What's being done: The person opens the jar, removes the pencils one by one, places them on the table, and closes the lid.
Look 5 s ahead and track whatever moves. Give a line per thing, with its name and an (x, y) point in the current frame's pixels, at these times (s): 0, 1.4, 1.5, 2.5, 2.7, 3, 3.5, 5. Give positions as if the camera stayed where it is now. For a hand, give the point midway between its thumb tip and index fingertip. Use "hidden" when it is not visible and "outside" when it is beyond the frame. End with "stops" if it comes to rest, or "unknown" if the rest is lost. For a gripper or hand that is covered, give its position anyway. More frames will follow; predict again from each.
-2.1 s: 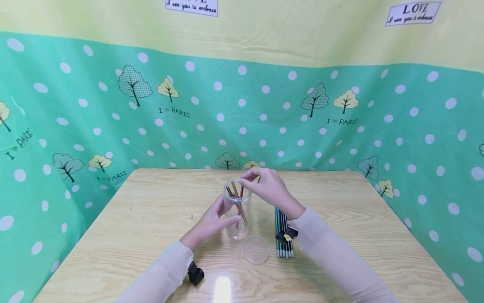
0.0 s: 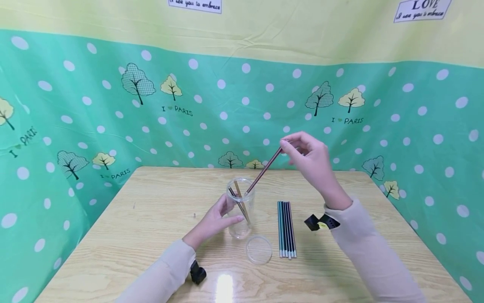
red striped pencil: (264, 171) (298, 176) (297, 181) (298, 215) (302, 223) (301, 228) (298, 231) (295, 230)
right hand: (280, 143) (302, 151) (301, 153) (298, 181) (297, 189) (296, 195) (292, 202) (289, 203)

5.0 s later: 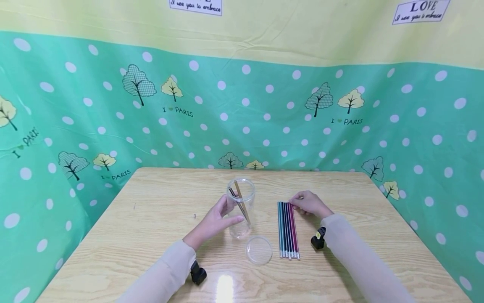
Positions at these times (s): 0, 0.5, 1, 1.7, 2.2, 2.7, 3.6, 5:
right hand: (289, 203) (289, 203) (290, 198) (274, 185) (254, 179) (237, 181) (232, 183) (240, 170)

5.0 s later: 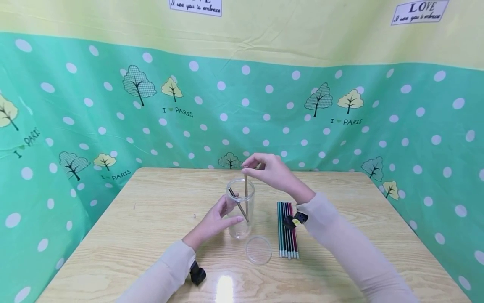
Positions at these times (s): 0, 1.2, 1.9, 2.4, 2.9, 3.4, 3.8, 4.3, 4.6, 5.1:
yellow pencil: (247, 194) (256, 179) (267, 167) (280, 160) (291, 166) (296, 184) (296, 197) (300, 217) (301, 226) (299, 229)
right hand: (240, 170) (265, 150) (284, 136) (299, 130) (308, 133) (308, 149) (302, 162) (298, 184) (298, 193) (296, 198)

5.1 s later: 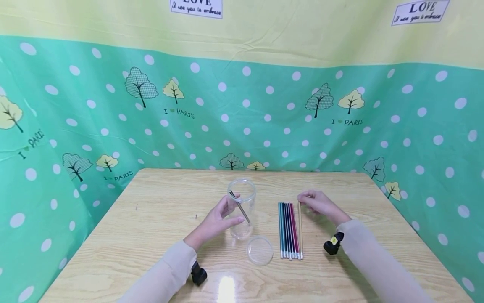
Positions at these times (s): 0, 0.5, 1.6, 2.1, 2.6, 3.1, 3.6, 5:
right hand: (297, 199) (294, 205) (292, 204) (292, 204) (290, 196) (285, 188) (274, 183) (235, 195)

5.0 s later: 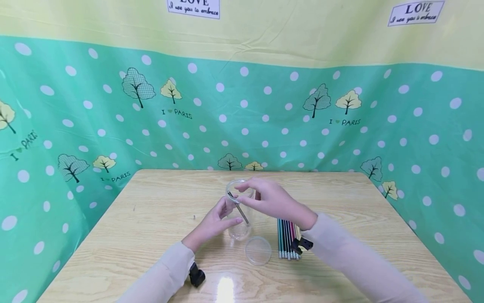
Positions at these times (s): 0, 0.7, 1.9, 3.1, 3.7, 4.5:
black striped pencil: (238, 207) (239, 208) (241, 211) (245, 195) (253, 184) (269, 170)
right hand: (234, 195) (227, 196) (231, 199) (248, 174) (263, 163) (288, 146)

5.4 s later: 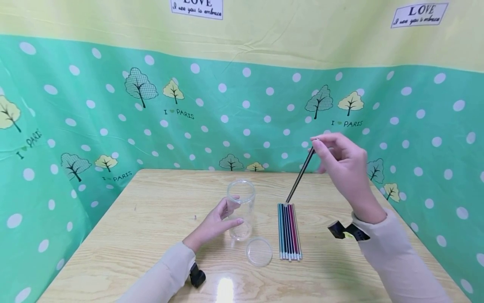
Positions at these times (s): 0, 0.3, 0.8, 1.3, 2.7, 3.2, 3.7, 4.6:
black striped pencil: (299, 177) (306, 184) (310, 200) (307, 210) (302, 231) stops
right hand: (313, 143) (311, 147) (305, 162) (302, 175) (296, 202) (294, 205) stops

